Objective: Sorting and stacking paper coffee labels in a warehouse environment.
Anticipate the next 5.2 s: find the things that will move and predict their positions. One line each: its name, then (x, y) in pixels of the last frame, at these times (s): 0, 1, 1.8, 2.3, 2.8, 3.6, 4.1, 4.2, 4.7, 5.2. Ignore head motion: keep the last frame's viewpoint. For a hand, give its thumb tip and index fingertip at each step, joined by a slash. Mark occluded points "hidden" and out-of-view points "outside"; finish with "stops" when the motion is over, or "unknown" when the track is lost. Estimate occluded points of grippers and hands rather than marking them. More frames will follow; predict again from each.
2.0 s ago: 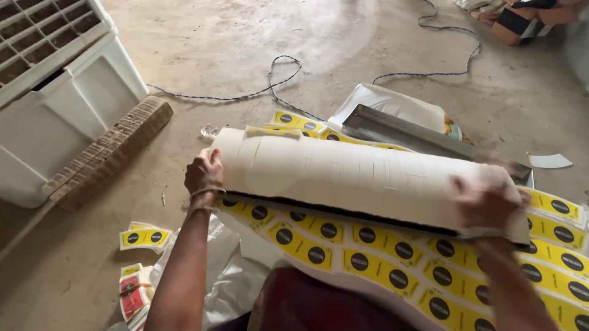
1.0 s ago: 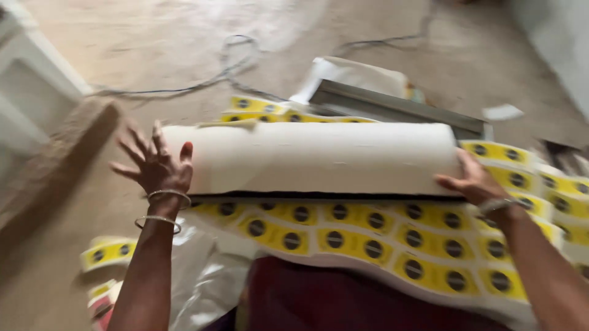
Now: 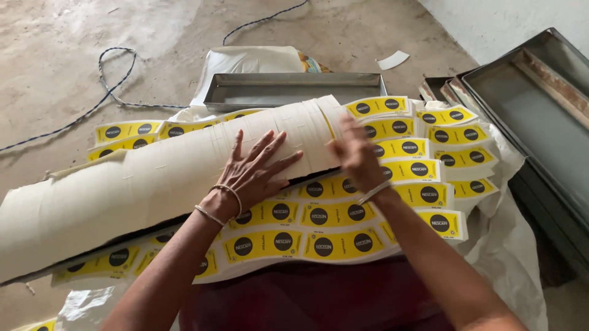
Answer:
metal tray packed with a long white row of labels: (170, 188) (208, 181) outside outside outside outside outside outside outside outside
left hand: (287, 186)/(301, 152) outside/(6, 226) unknown
right hand: (332, 141)/(345, 116) (345, 112)/(354, 118) (282, 261)/(302, 257) outside/(120, 327) (149, 306)/(155, 301) outside/(152, 319) outside outside outside outside

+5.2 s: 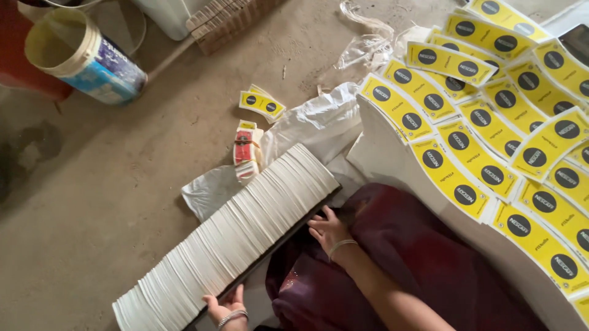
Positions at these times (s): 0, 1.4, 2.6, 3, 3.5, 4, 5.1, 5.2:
metal tray packed with a long white row of labels: (228, 246) (210, 198) (224, 170) stops
stack of yellow Nescafe labels: (261, 103) (261, 103) (250, 77) (253, 80) (428, 206) outside hidden hidden
left hand: (202, 296)/(217, 287) (206, 237)/(212, 231) (261, 93)/(263, 92) (246, 93)/(247, 96) (344, 199)/(344, 179) outside outside outside
right hand: (314, 222)/(326, 208) (317, 217)/(319, 201) (318, 198)/(312, 177) (316, 194)/(308, 173) (398, 189)/(390, 163) outside outside outside

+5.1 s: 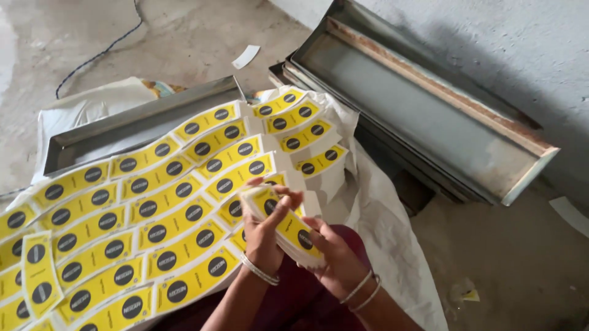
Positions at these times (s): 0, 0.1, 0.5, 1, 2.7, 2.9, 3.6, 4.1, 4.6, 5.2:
stack of yellow Nescafe labels: (283, 225) (288, 220) (301, 193) (336, 185) outside outside outside (214, 297) (329, 266) (267, 255)
long empty metal tray: (419, 109) (419, 109) (419, 109) (419, 109) outside outside (89, 223) stops
left hand: (295, 205)/(271, 179) (293, 195)/(268, 179) (311, 189)/(310, 165) (305, 201)/(299, 167) outside outside outside (102, 279)/(162, 222) (327, 274)/(321, 249) (276, 226)/(284, 216)
right hand: (317, 231)/(303, 223) (331, 228)/(309, 223) (347, 218)/(323, 208) (337, 181)/(329, 166) (11, 253)/(19, 234) outside outside/(41, 321) (217, 292)/(202, 279) (330, 266)/(318, 251) (282, 265)/(278, 254)

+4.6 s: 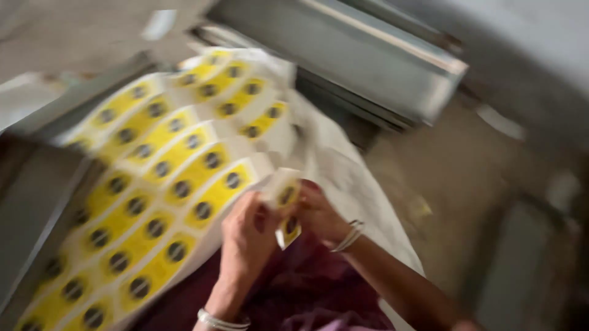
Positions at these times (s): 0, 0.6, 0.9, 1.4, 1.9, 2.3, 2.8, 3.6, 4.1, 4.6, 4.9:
stack of yellow Nescafe labels: (286, 208) (224, 223) (248, 203) (285, 118) (244, 120) (238, 115) (229, 109) (240, 105) (238, 119) (228, 131) (229, 128)
left hand: (286, 214)/(274, 195) (224, 192)/(230, 182) (231, 175)/(247, 156) (192, 111)/(191, 101) (222, 126)/(199, 81) (219, 121)/(203, 80) (224, 105)/(202, 77) (244, 58)/(228, 62) (243, 74)/(234, 84) (244, 93)/(224, 85) (235, 101)/(216, 98)
right hand: (287, 208)/(273, 201) (243, 225)/(236, 218) (265, 194)/(253, 181) (285, 116)/(282, 107) (241, 118)/(248, 127) (254, 100)/(266, 109) (236, 91)/(244, 90) (236, 104)/(243, 88) (240, 103)/(242, 92) (201, 129)/(200, 115) (225, 129)/(226, 109)

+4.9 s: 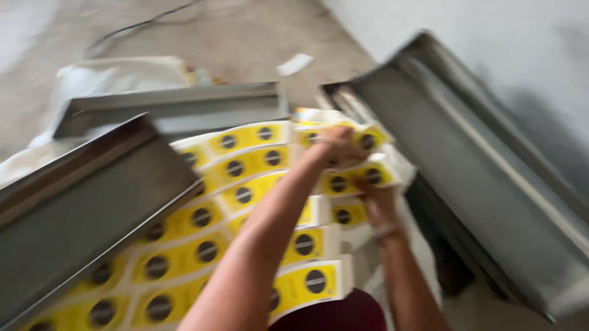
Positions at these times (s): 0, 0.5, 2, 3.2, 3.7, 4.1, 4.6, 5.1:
stack of yellow Nescafe labels: (356, 179) (414, 202) hidden outside outside outside outside outside
left hand: (369, 157)/(351, 144) (360, 150)/(339, 143) (302, 103)/(310, 82) outside/(15, 305) outside outside outside outside
right hand: (353, 178)/(362, 162) (412, 196)/(410, 187) unknown

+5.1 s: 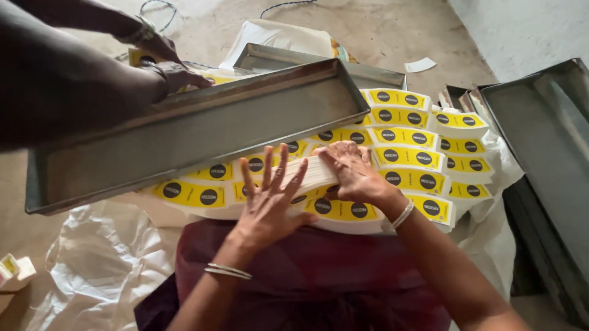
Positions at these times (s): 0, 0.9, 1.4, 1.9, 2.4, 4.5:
stack of yellow Nescafe labels: (308, 175) (308, 186) (343, 226) (382, 249) (345, 238) (419, 247)
left hand: (316, 219)/(300, 158) (277, 223)/(244, 160) (343, 227)/(351, 209) (383, 240)/(386, 227) (348, 233)/(344, 216) (404, 228)/(412, 228)
right hand: (327, 201)/(315, 153) (313, 219)/(313, 183) (354, 242)/(338, 243) (388, 269)/(376, 252) (406, 231)/(406, 220) outside

